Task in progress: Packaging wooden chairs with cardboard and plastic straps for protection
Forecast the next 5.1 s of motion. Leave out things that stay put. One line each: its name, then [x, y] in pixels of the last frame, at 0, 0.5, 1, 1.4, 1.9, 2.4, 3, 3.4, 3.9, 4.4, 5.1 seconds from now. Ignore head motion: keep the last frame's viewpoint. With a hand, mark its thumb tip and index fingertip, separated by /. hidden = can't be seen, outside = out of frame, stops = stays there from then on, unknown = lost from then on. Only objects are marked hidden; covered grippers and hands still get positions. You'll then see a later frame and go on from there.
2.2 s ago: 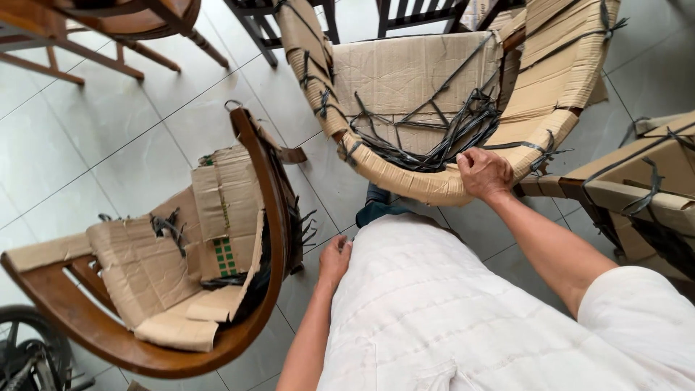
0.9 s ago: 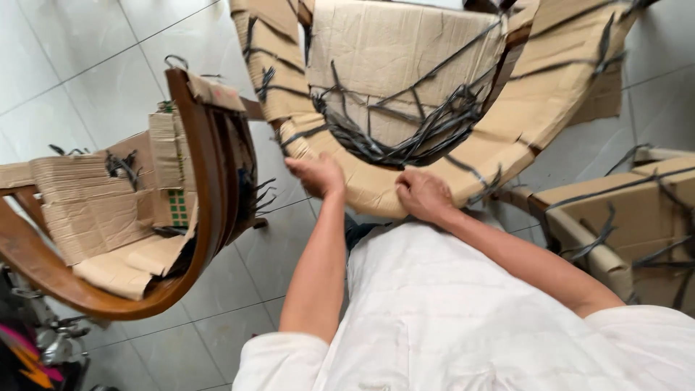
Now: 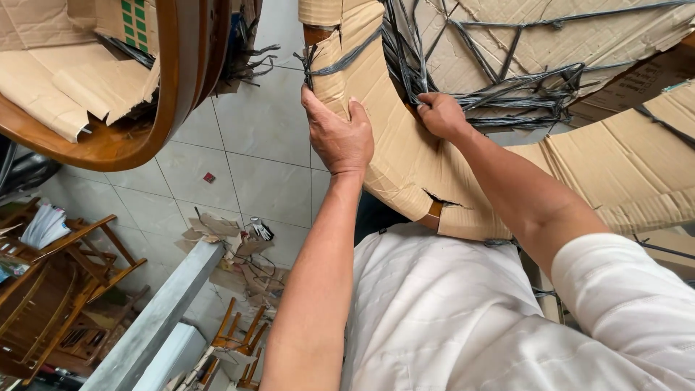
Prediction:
black plastic strap: [421, 100] [596, 2] [622, 139] [497, 187] [548, 213] [605, 248] [633, 257] [598, 206] [597, 151] [554, 110] [681, 251]
left hand: [351, 106]/[307, 86] [354, 95]/[313, 76] [378, 111]/[333, 77] [473, 177]/[470, 183] [385, 156]/[360, 169] [522, 171]/[491, 178] [614, 224]/[590, 220] [575, 120]/[557, 121] [527, 75]/[517, 82] [539, 38]/[540, 45] outside
right hand: [418, 107]/[417, 96] [632, 40]/[634, 0] [654, 162]/[659, 133] [518, 218]/[512, 187] outside/[683, 272] [685, 325]/[671, 329] [670, 292]/[654, 286] [633, 220]/[634, 213] [569, 117]/[562, 107] [575, 142]/[554, 155] [691, 275]/[655, 267]

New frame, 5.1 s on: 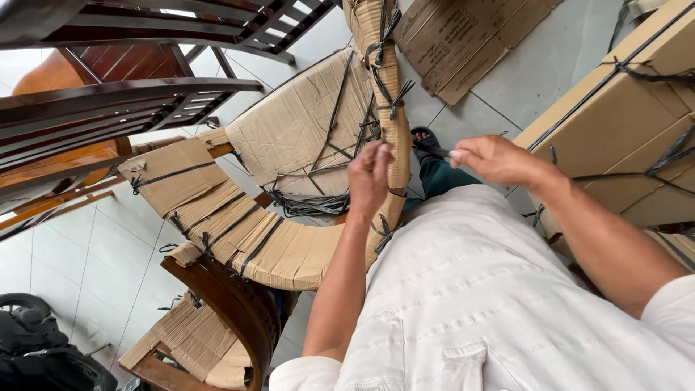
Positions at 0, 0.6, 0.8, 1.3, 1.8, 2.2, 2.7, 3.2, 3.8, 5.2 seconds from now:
black plastic strap: [426, 156] [404, 158] [400, 133] [397, 139] [399, 139] [419, 144] [434, 135] [404, 140] [400, 139] [393, 153]
left hand: [384, 147]/[393, 146] [413, 158]/[419, 164] [405, 147]/[419, 158] [396, 141]/[408, 161] [396, 137]/[411, 144] [398, 141]/[408, 142] [402, 142]/[404, 143] [402, 140]/[399, 154] [397, 133]/[399, 148] [392, 160]/[389, 149]
right hand: [455, 153]/[452, 167] [405, 146]/[412, 163] [414, 137]/[409, 145] [397, 153]/[396, 147] [410, 143]/[414, 145] [438, 138]/[442, 144] [481, 116]/[480, 120] [420, 150]/[409, 120] [408, 152]/[409, 138] [401, 156]/[401, 162]

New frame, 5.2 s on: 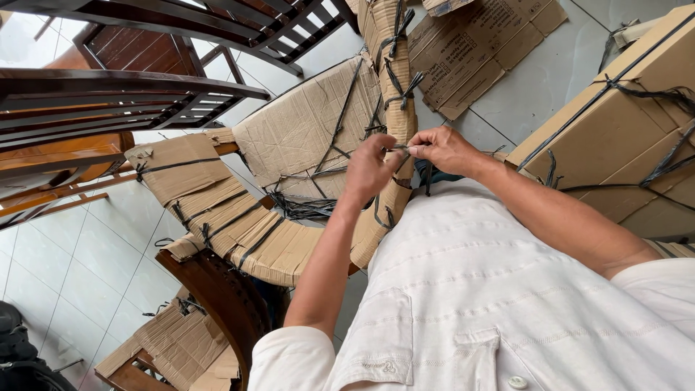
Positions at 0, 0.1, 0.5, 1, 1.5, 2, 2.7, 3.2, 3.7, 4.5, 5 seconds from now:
black plastic strap: [401, 147] [405, 147] [402, 141] [430, 142] [429, 134] [407, 117] [399, 120] [400, 119] [406, 134] [405, 126] [404, 135]
left hand: [400, 153]/[397, 144] [411, 164]/[400, 149] [399, 147]/[402, 159] [411, 129]/[419, 131] [422, 141]/[424, 135] [421, 138]/[421, 139] [403, 131]/[396, 119] [407, 140]/[395, 121] [407, 143]/[401, 120] [411, 145]/[407, 145] [389, 155]/[385, 151]
right hand: [409, 150]/[408, 156] [407, 148]/[406, 153] [415, 139]/[412, 141] [449, 142]/[452, 149] [440, 126]/[447, 143] [414, 125]/[409, 128] [410, 129]/[412, 131] [409, 127]/[410, 127] [413, 137]/[410, 137] [414, 138]/[413, 138] [425, 123]/[430, 128]

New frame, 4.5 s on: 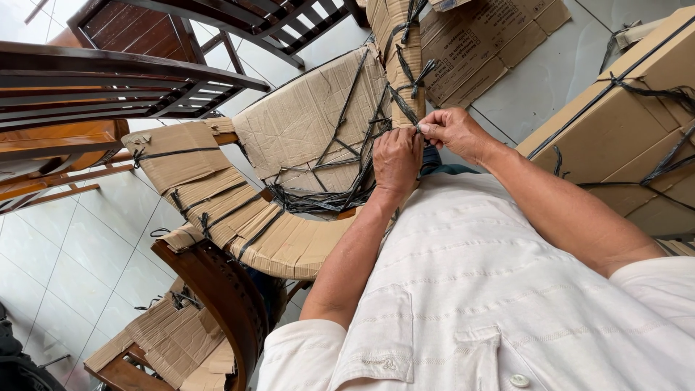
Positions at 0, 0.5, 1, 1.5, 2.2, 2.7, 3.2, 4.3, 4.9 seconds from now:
black plastic strap: [410, 115] [408, 125] [403, 129] stops
black plastic strap: hidden hidden hidden hidden [368, 180] [323, 182] [324, 175] [389, 217] [381, 228]
left hand: [417, 134]/[413, 135] [392, 145]/[389, 142] [297, 248]/[270, 244] [288, 254]/[263, 271] [281, 255]/[258, 274] [288, 250]/[265, 269] [287, 245]/[264, 263] [284, 222]/[300, 221] [367, 219]/[381, 215]
right hand: [420, 127]/[419, 128] [430, 114]/[435, 119] [492, 131]/[488, 133] [349, 150]/[352, 151] [372, 187]/[368, 181] [333, 184]/[328, 181] [345, 188]/[339, 175] [489, 206]/[489, 202] [388, 229]/[380, 225]

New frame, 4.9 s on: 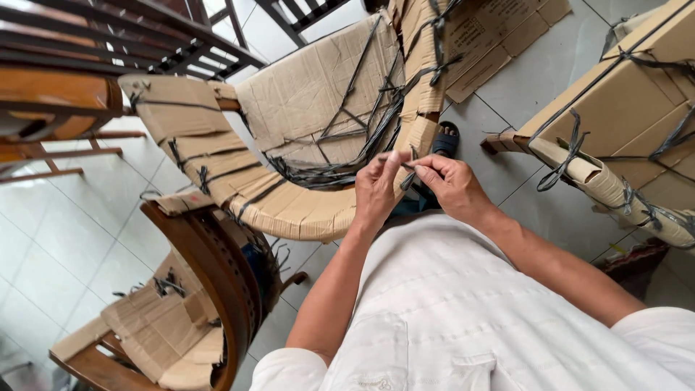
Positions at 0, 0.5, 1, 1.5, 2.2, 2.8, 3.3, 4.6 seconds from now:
black plastic strap: [409, 166] [426, 166] [526, 106] [521, 43] [425, 55] [408, 47] [416, 41] outside
left hand: [396, 154]/[408, 153] [410, 147]/[413, 159] [404, 121]/[407, 125] [404, 57]/[405, 65] [406, 21]/[400, 40] [377, 43]/[375, 49] [355, 51]/[354, 52] outside
right hand: [417, 165]/[407, 164] [452, 170]/[445, 168] [537, 83]/[533, 84] [505, 26]/[505, 28] [432, 56]/[428, 57] [407, 49]/[403, 53] [431, 25]/[425, 36] outside

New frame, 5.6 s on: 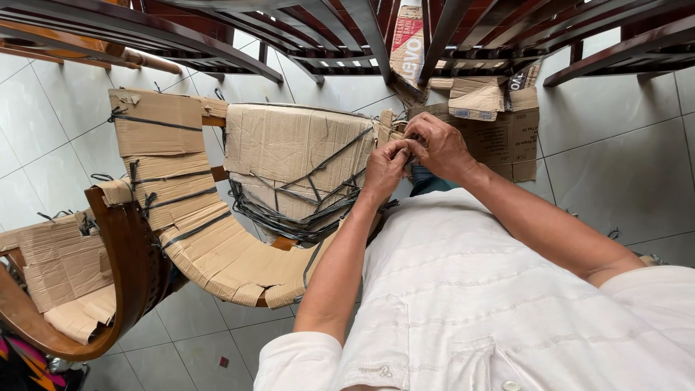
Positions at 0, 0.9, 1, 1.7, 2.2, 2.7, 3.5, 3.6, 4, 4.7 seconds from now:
black plastic strap: [404, 141] [400, 148] [400, 148] [400, 138] [407, 141] [411, 131] [396, 123] [397, 123] [395, 124] [393, 129]
left hand: [407, 148]/[413, 148] [398, 152]/[389, 136] [396, 152]/[388, 135] [404, 150]/[403, 146] [385, 146]/[385, 151] [411, 137]/[409, 132] [403, 127]/[404, 130] [403, 128]/[404, 131] [393, 126]/[396, 129] [397, 142]/[385, 118]
right hand: [405, 137]/[407, 134] [411, 149]/[407, 147] [411, 149]/[408, 148] [408, 140]/[405, 140] [437, 130]/[438, 139] [420, 117]/[421, 131] [410, 131]/[407, 132] [410, 133]/[408, 133] [403, 128]/[403, 129] [401, 137]/[400, 135]

